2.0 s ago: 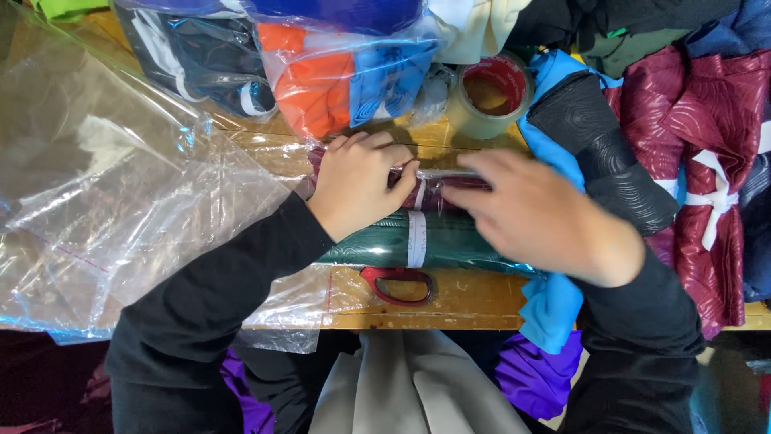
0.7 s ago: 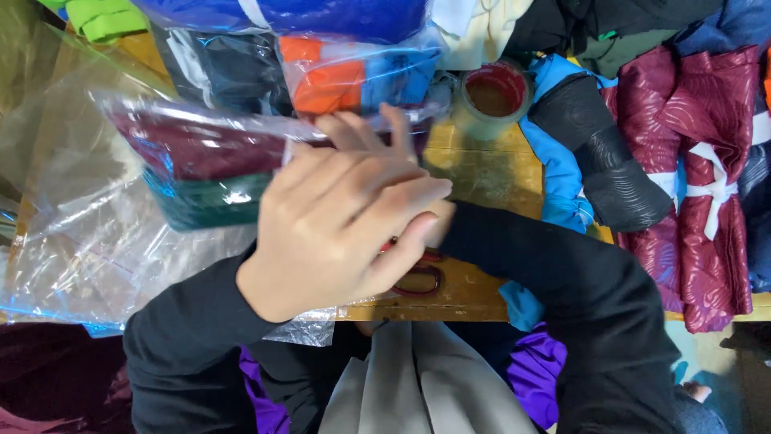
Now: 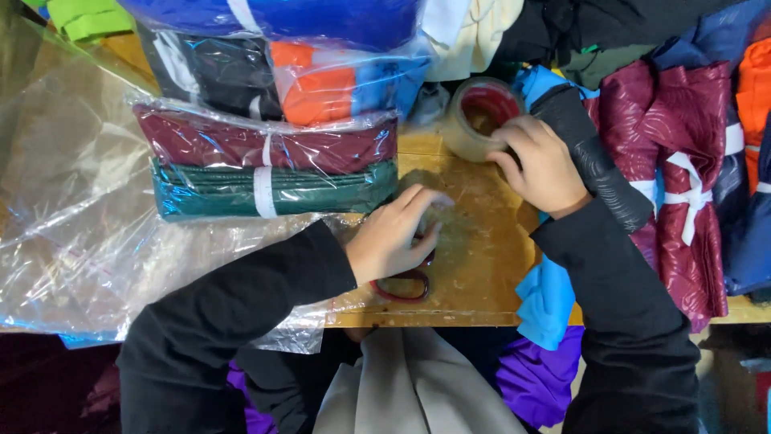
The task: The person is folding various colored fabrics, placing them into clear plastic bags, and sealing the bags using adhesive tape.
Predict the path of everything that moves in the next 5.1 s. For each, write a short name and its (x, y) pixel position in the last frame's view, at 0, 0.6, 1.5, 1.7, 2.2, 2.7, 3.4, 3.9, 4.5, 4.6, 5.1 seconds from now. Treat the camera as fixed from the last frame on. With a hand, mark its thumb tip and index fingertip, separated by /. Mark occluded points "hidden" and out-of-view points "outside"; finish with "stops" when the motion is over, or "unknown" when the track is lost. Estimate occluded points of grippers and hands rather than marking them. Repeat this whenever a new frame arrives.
roll of clear tape: (484, 118) (488, 153) (548, 106) (550, 112) (571, 106) (560, 111) (475, 169) (452, 175) (455, 177) (451, 176) (461, 186)
left hand: (435, 228)/(445, 203) (440, 182)/(433, 144) (463, 135)/(455, 122) (430, 100)/(438, 108) (477, 80)/(491, 88) (479, 128)/(483, 113) (450, 194)/(458, 173) (454, 228)/(459, 212) (442, 220)/(446, 217) (453, 224)/(454, 214) (451, 230)/(449, 220)
right hand: (489, 151)/(494, 140) (516, 186)/(513, 178) (551, 144)/(566, 133) (550, 148)/(566, 134) (569, 138)/(583, 135) (553, 161)/(566, 145) (482, 200)/(488, 173) (467, 213)/(471, 210) (465, 225)/(470, 207) (466, 223)/(469, 210) (478, 227)/(487, 215)

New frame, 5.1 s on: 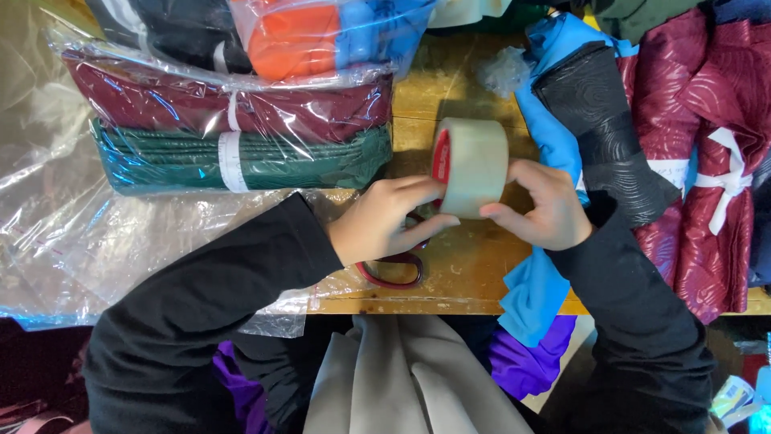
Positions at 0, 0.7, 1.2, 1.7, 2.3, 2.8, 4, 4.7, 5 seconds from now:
roll of clear tape: (470, 168) (467, 164) (442, 179) (464, 196) (466, 201) (463, 191) stops
left hand: (453, 216)/(452, 204) (448, 214)/(453, 203) (418, 188)/(440, 171) (431, 206)/(461, 151) (425, 199)/(468, 149) (414, 202)/(459, 140) (416, 201)/(458, 140) (415, 201)/(457, 140) (416, 192)/(458, 137)
right hand: (484, 210)/(496, 194) (497, 188)/(494, 191) (484, 224)/(481, 175) (466, 218)/(486, 188) (464, 222)/(500, 207) (466, 230)/(479, 214) (469, 226)/(482, 212) (468, 224)/(478, 210) (466, 228)/(475, 210)

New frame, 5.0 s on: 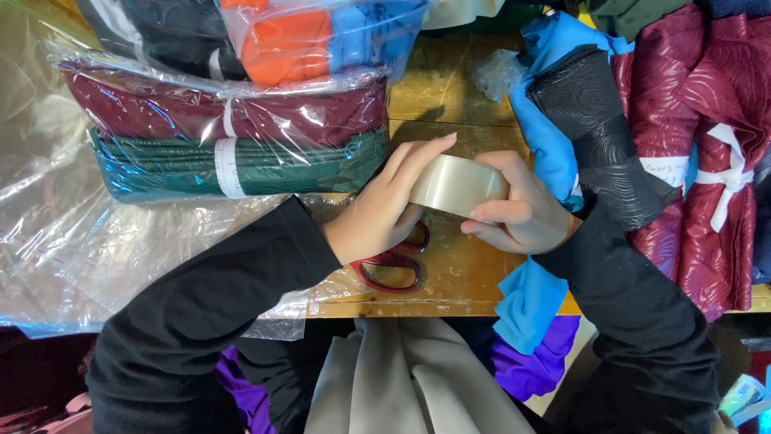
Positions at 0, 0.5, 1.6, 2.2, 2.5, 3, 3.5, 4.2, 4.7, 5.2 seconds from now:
roll of clear tape: (458, 187) (458, 187) (461, 194) (477, 150) (472, 156) (469, 160) (469, 160) (471, 150) (470, 154) (469, 157)
left hand: (411, 194)/(451, 138) (413, 196)/(452, 138) (408, 205)/(448, 139) (451, 192)/(449, 155) (438, 182)/(444, 159) (431, 177)/(432, 172) (427, 169)/(421, 169) (431, 173)/(431, 153) (425, 163)/(425, 163) (425, 162)/(412, 167)
right hand: (463, 229)/(471, 211) (468, 236)/(484, 213) (469, 244)/(488, 160) (464, 211)/(496, 126) (464, 217)/(477, 147) (464, 221)/(473, 161) (457, 214)/(468, 164) (455, 204)/(470, 157) (456, 201)/(472, 161) (460, 210)/(473, 165)

